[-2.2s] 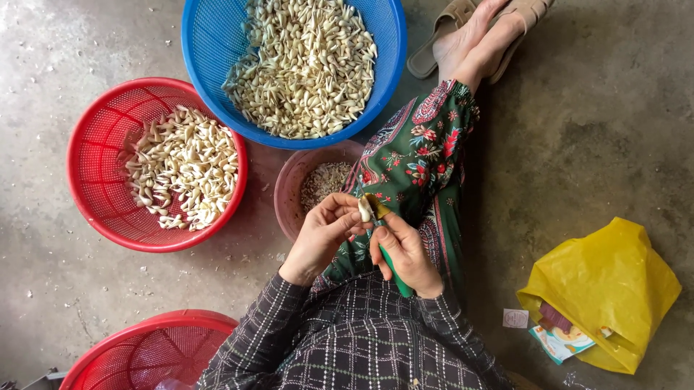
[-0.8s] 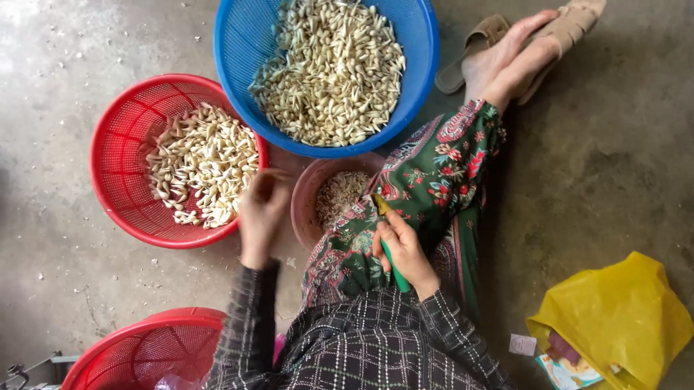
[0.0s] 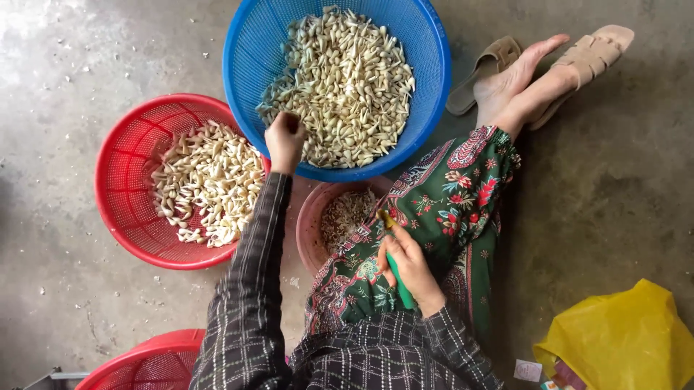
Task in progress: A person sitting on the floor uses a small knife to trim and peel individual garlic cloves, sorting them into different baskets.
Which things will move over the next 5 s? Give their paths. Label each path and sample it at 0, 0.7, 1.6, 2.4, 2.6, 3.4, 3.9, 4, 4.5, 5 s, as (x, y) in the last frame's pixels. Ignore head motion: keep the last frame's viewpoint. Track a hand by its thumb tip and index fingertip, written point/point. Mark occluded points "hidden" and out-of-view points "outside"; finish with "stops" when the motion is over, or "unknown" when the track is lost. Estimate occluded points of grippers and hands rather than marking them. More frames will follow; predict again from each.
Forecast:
small knife with green handle: (393, 260) (421, 301) (418, 309) (407, 298) (406, 297) (408, 298) (411, 303) (409, 303) stops
garlic clove: hidden (394, 251) (391, 261) (387, 276) (385, 277) (392, 278) (395, 275) (396, 271) (395, 272) (384, 273)
left hand: (301, 126)/(297, 123) (375, 254)/(378, 240) (394, 264)/(387, 253) (398, 275)/(392, 274) (398, 276)/(391, 276) (400, 285)/(395, 279) (400, 278)/(396, 267) (398, 277)/(392, 268) (401, 283)/(388, 274) (398, 279)/(388, 266)
right hand: (388, 234)/(381, 217) (426, 289)/(416, 259) (412, 301)/(415, 253) (406, 306)/(403, 273) (406, 307)/(403, 273) (409, 302)/(407, 269) (412, 301)/(403, 270) (410, 304)/(401, 272) (406, 309)/(407, 264) (405, 306)/(403, 262)

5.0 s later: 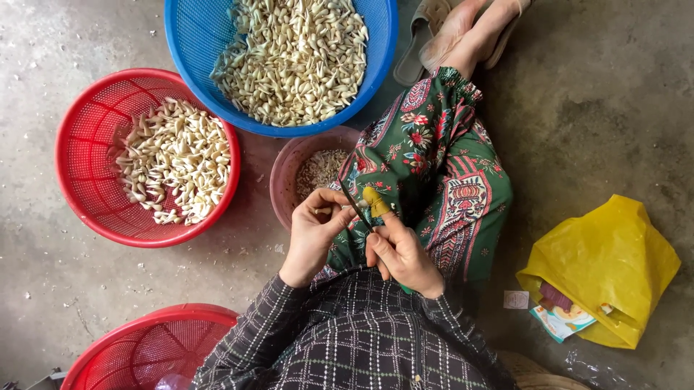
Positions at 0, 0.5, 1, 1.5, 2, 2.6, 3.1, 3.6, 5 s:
left hand: (363, 211)/(352, 201) (359, 207)/(349, 200) (358, 207)/(347, 203) (359, 207)/(348, 205) (358, 205)/(350, 199) (357, 202)/(354, 198) (357, 207)/(352, 203) (347, 206)/(345, 204) (344, 214)/(343, 203)

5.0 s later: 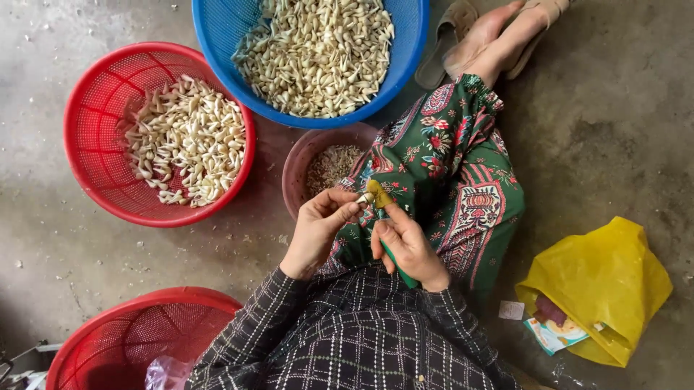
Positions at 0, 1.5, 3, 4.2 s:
small knife with green handle: (385, 231) (382, 230) (391, 214) (386, 222)
garlic clove: (364, 199) (360, 199) (364, 187) (380, 194)
left hand: (356, 206)/(356, 196) (353, 203)/(348, 193) (357, 192)/(357, 180) (374, 201)/(369, 194)
right hand: (382, 222)/(372, 189) (382, 228)/(376, 191) (391, 217)/(385, 181) (390, 226)/(395, 182)

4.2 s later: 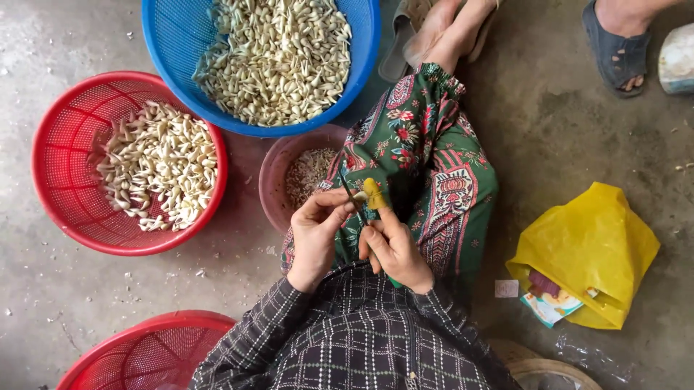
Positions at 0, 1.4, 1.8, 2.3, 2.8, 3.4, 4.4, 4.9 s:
small knife with green handle: (365, 225) (363, 225) (356, 227) (359, 213) (370, 211) (373, 235) stops
garlic clove: (357, 198) (342, 201) hidden hidden hidden hidden hidden hidden
garlic clove: hidden hidden hidden hidden (327, 141) (341, 200) stops
left hand: (352, 205)/(346, 200) (340, 206)/(333, 202) (222, 161)/(217, 150) (298, 105)/(296, 106) (329, 149)/(330, 137) (340, 209)/(341, 192) (344, 204)/(343, 189) (337, 197)/(342, 187)
right hand: (369, 229)/(370, 184) (364, 224)/(353, 201) (348, 206)/(346, 189) (350, 195)/(351, 182) (362, 193)/(362, 157) (373, 222)/(354, 192) (373, 229)/(355, 200) (367, 232)/(359, 194)

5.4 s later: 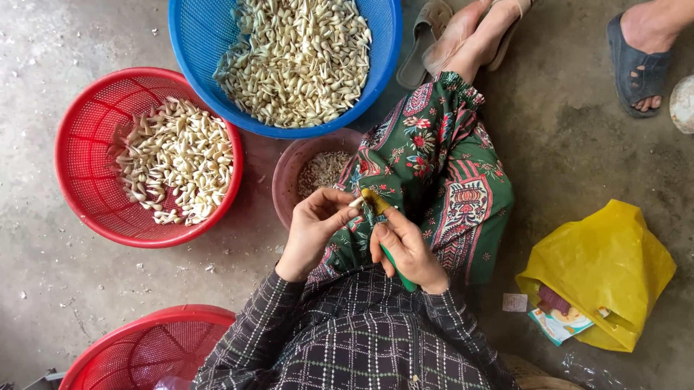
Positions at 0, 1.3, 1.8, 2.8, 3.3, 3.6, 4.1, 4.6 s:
small knife with green handle: (382, 238) (374, 232) (379, 235) (359, 230) (360, 230) (360, 231) (358, 227) (352, 205)
garlic clove: (356, 203) (351, 207) (346, 205) (336, 206) (337, 210) (335, 217) (336, 213) hidden
left hand: (361, 212)/(352, 198) (355, 214)/(350, 200) (348, 216)/(342, 199) (342, 214)/(337, 200) (338, 221)/(337, 210) (344, 222)/(341, 216) (339, 219)/(335, 213) (269, 97)/(274, 98)
right hand: (381, 226)/(367, 200) (373, 229)/(365, 192) (379, 220)/(365, 196) (353, 238)/(351, 222) (353, 241)/(352, 225) (351, 238)/(355, 227) (353, 232)/(352, 215) (348, 210)/(346, 194)

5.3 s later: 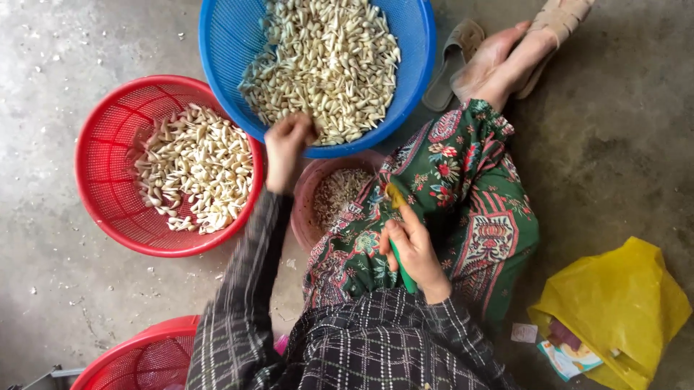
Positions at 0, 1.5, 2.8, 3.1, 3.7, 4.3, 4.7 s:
small knife with green handle: (393, 238) (403, 273) (397, 260) (395, 252) (395, 265) (403, 277) (407, 272)
left hand: (311, 116)/(317, 121) (376, 232)/(371, 224) (292, 117)/(290, 111) (288, 111)/(289, 108) (379, 233)/(372, 221) (380, 237)/(374, 221) (386, 248)/(378, 232)
right hand: (390, 221)/(392, 197) (405, 260)/(394, 224) (395, 244)/(387, 217) (394, 237)/(388, 216) (396, 258)/(388, 220) (403, 275)/(394, 233) (405, 268)/(392, 239)

